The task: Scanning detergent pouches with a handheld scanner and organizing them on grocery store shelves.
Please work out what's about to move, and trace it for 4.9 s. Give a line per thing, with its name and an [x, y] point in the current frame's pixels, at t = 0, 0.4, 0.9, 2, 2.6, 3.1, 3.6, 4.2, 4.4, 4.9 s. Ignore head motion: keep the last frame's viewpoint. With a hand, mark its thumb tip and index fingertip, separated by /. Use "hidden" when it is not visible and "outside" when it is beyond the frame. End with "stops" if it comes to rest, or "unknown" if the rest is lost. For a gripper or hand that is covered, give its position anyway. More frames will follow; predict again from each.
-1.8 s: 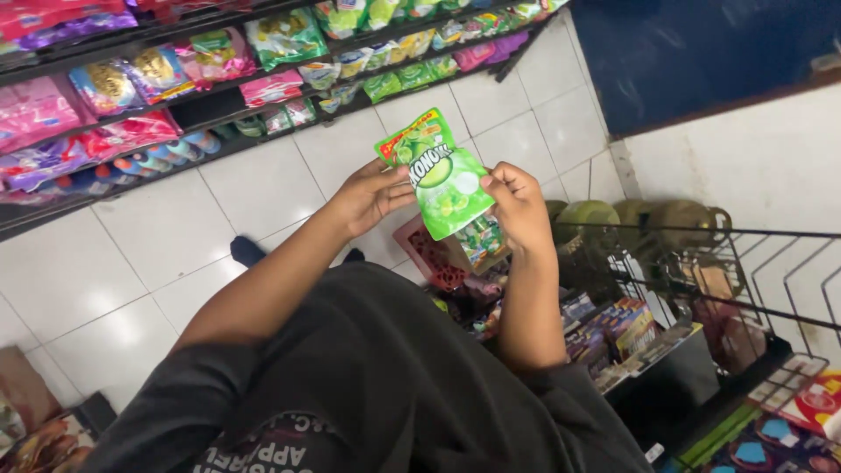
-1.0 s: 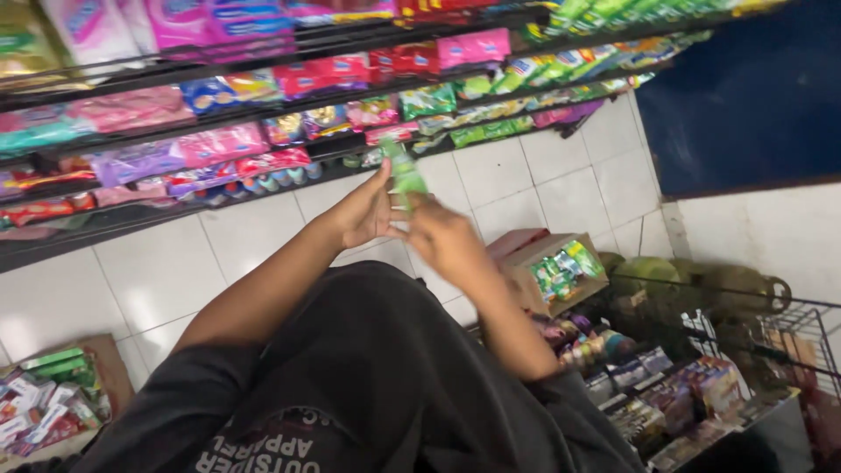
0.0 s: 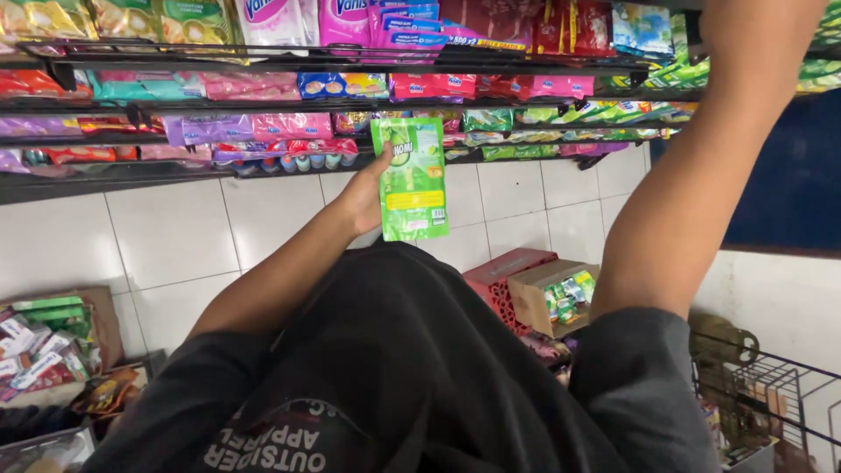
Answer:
green Ekonomi detergent pouch: [411, 177] [413, 141] [394, 125] [414, 115] [448, 106] [456, 105] [512, 136] [669, 204] [729, 210] outside
black handheld barcode scanner: hidden [576, 156] [488, 214] outside outside outside stops
left hand: [389, 144]/[425, 155] [397, 116]/[432, 122] [382, 117]/[408, 111] [382, 100]/[427, 97] [415, 73]/[481, 82] [416, 67]/[489, 77] [486, 117]/[509, 112] [648, 243]/[658, 199] [699, 244]/[707, 215] outside
right hand: outside [566, 193]/[565, 182] [487, 240]/[488, 233] [709, 8]/outside outside outside [481, 183]/[525, 141] [664, 220]/[655, 204] [726, 232]/[727, 211] outside

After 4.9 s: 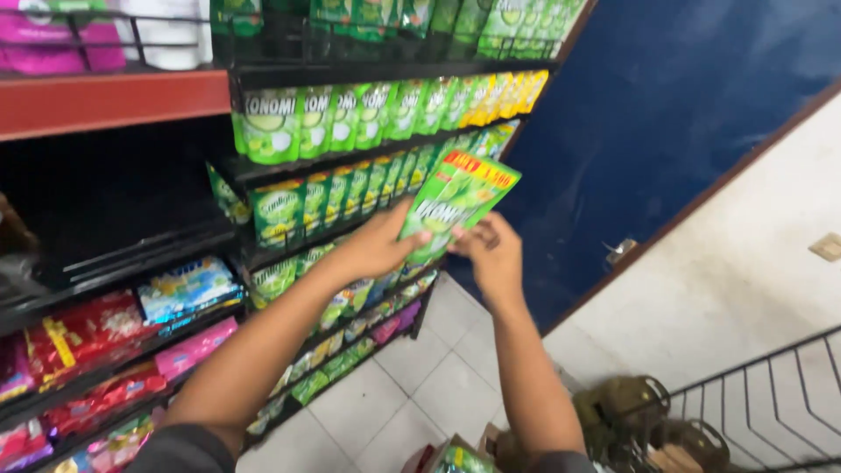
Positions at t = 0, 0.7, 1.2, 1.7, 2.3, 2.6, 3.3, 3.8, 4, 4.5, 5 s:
green Ekonomi detergent pouch: [453, 204] [522, 2] [495, 10] [509, 21] [519, 16] [524, 8] [563, 38] hidden hidden hidden hidden
left hand: [428, 237]/[420, 200] [498, 18]/[494, 3] [485, 9]/[476, 7] [505, 37]/[489, 15] [510, 32]/[498, 7] [518, 22]/outside [574, 259]/[568, 247] [348, 435]/[344, 436] [344, 424]/[339, 420] [347, 406]/[344, 407] [321, 436]/[316, 436]
right hand: [458, 231]/[462, 216] [525, 30]/[530, 23] [503, 29]/[506, 29] [550, 38]/[551, 34] [585, 42]/[582, 42] [584, 46]/[581, 47] [552, 276]/[547, 279] outside [450, 472]/outside [446, 427]/[448, 430] [470, 386]/[478, 375]

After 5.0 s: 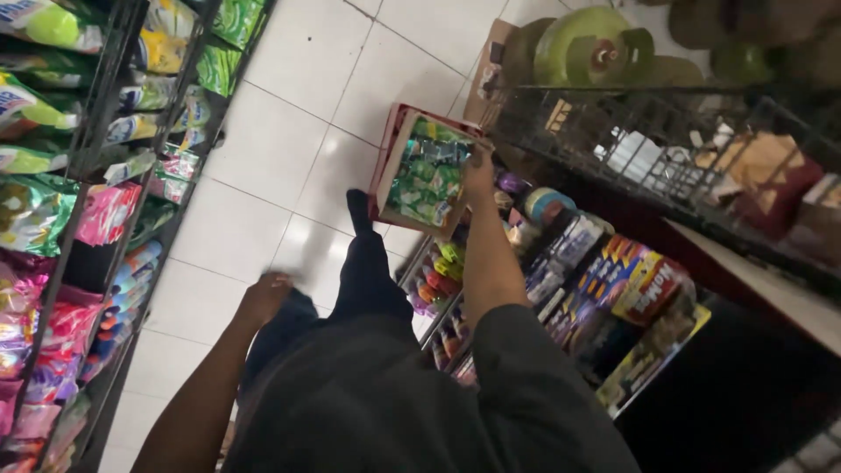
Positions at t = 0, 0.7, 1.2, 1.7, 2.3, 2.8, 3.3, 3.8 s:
green Ekonomi detergent pouch: [444, 131] [448, 141] [452, 152] [281, 306] outside outside outside outside
left hand: [290, 285]/[287, 280] [308, 287]/[304, 281] [308, 283]/[304, 277] [316, 230]/[331, 230] [101, 329]/[99, 274] [96, 457]/[95, 402] [155, 443]/[123, 418] [161, 400]/[168, 381]
right hand: [463, 165]/[472, 147] [484, 153]/[479, 155] [474, 168]/[462, 161] [441, 206]/[402, 189] [273, 303]/[267, 299] [122, 450]/[106, 405] [197, 372]/[191, 357] [229, 325]/[227, 312]

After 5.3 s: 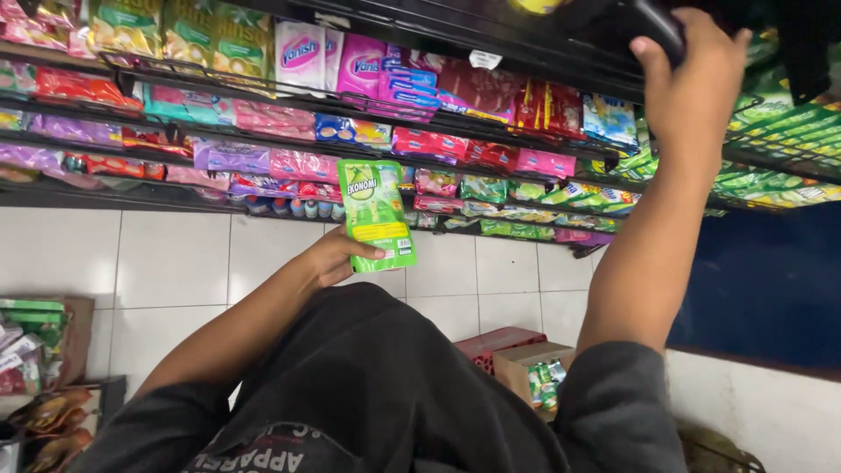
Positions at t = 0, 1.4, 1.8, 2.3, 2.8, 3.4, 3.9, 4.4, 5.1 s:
green Ekonomi detergent pouch: [376, 214] [356, 164] [374, 170] [378, 182] [461, 192] [766, 271] outside outside outside
black handheld barcode scanner: [649, 26] [489, 225] [632, 17] outside [584, 51] [584, 51] [584, 51] hidden hidden
left hand: [382, 253]/[396, 225] [320, 160]/[381, 151] [330, 151]/[400, 155] [334, 157]/[409, 171] [455, 195]/[461, 179] [726, 301]/[741, 264] outside outside outside
right hand: [629, 52]/[664, 25] [474, 245]/[485, 226] [611, 29]/outside [555, 20]/outside [439, 257]/[484, 209] [741, 302]/[748, 279] outside outside outside

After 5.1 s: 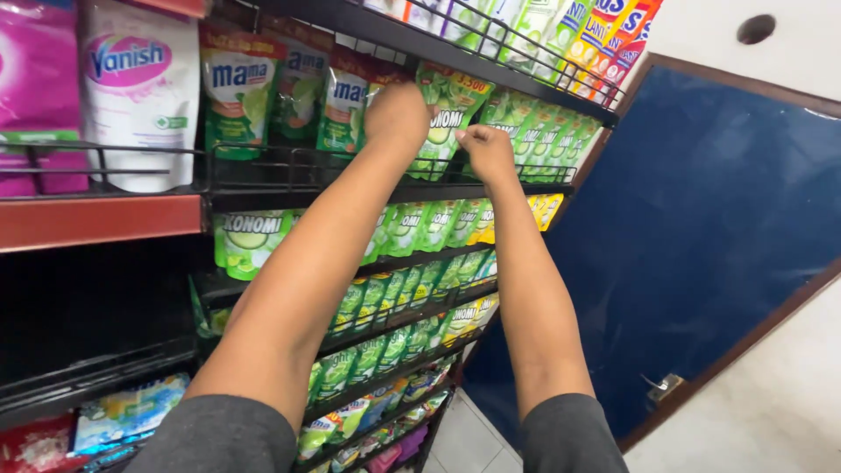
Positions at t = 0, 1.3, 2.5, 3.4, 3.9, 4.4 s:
left hand: [439, 111]/[415, 105] [430, 138]/[426, 130] [361, 442]/[389, 422] outside outside outside
right hand: [458, 132]/[459, 141] [475, 144]/[497, 144] outside outside outside outside

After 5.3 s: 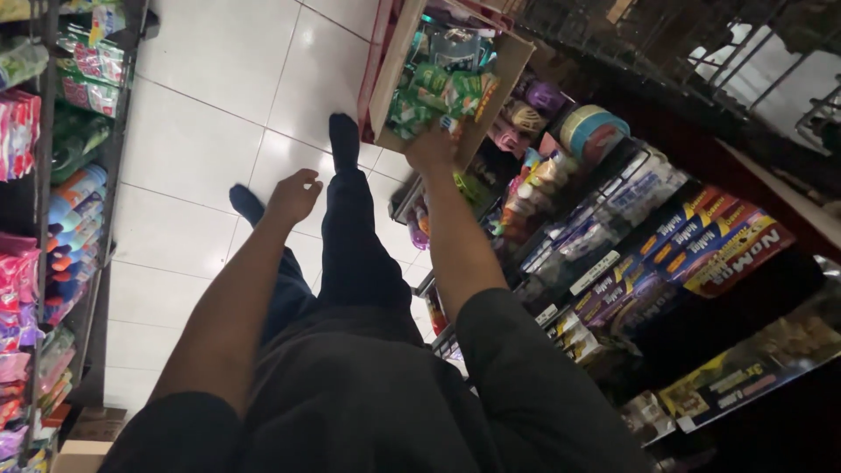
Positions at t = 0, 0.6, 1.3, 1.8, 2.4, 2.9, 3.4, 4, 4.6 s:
small Mama Lemon pouch: [431, 126] [390, 130] [279, 250] outside outside outside outside outside outside
left hand: [319, 183]/[314, 173] [335, 177]/[310, 135] [264, 293]/[250, 250] outside/[31, 470] outside outside outside outside outside
right hand: [413, 141]/[420, 131] [368, 171]/[378, 138] [337, 218]/[328, 205] [168, 440]/[147, 400] outside outside outside outside unknown

